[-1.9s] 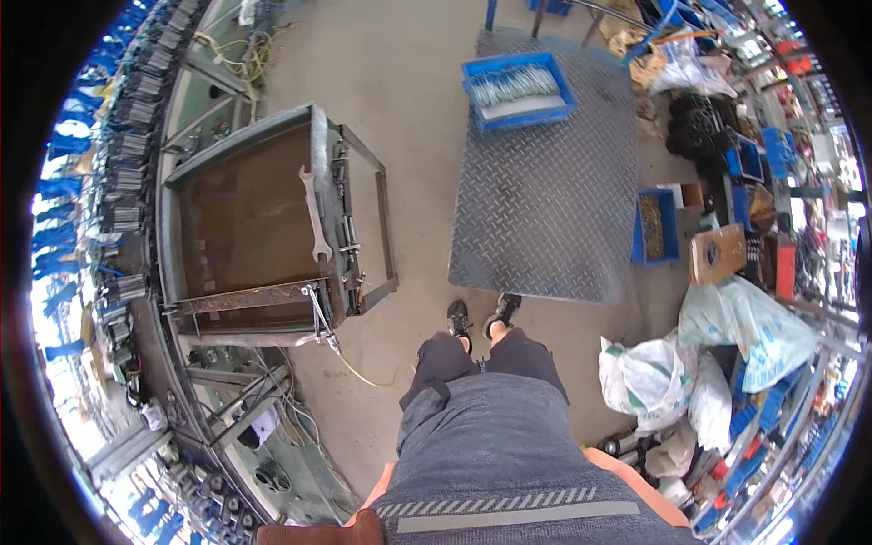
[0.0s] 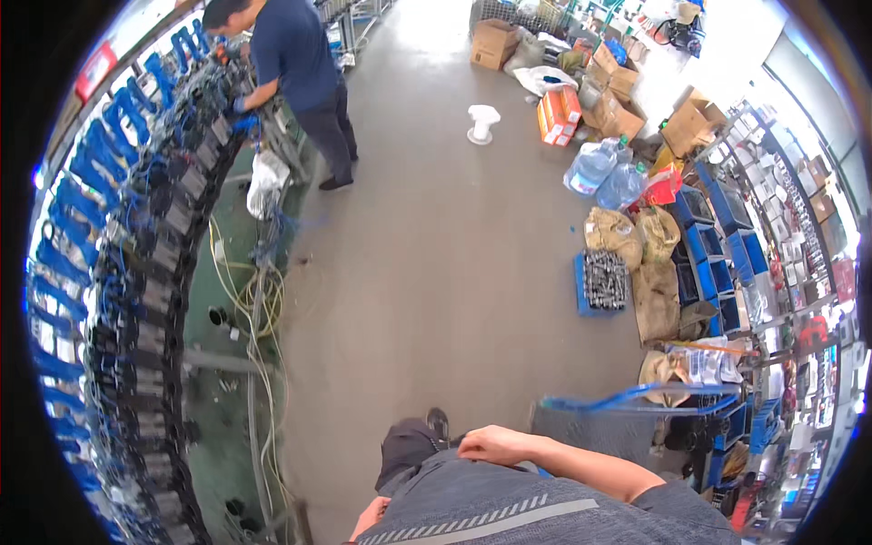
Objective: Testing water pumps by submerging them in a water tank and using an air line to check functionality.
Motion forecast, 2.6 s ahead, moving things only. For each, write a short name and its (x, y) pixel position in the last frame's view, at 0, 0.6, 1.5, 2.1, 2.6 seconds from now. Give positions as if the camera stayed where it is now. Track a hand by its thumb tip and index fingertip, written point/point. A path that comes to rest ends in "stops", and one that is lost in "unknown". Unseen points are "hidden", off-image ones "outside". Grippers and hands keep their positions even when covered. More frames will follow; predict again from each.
left hand: (394, 514)/(393, 502) (379, 229)/(373, 229) (402, 106)/(396, 110) (390, 46)/(387, 48) outside
right hand: (471, 462)/(467, 457) (439, 186)/(436, 189) (504, 70)/(503, 74) (485, 35)/(485, 39) outside

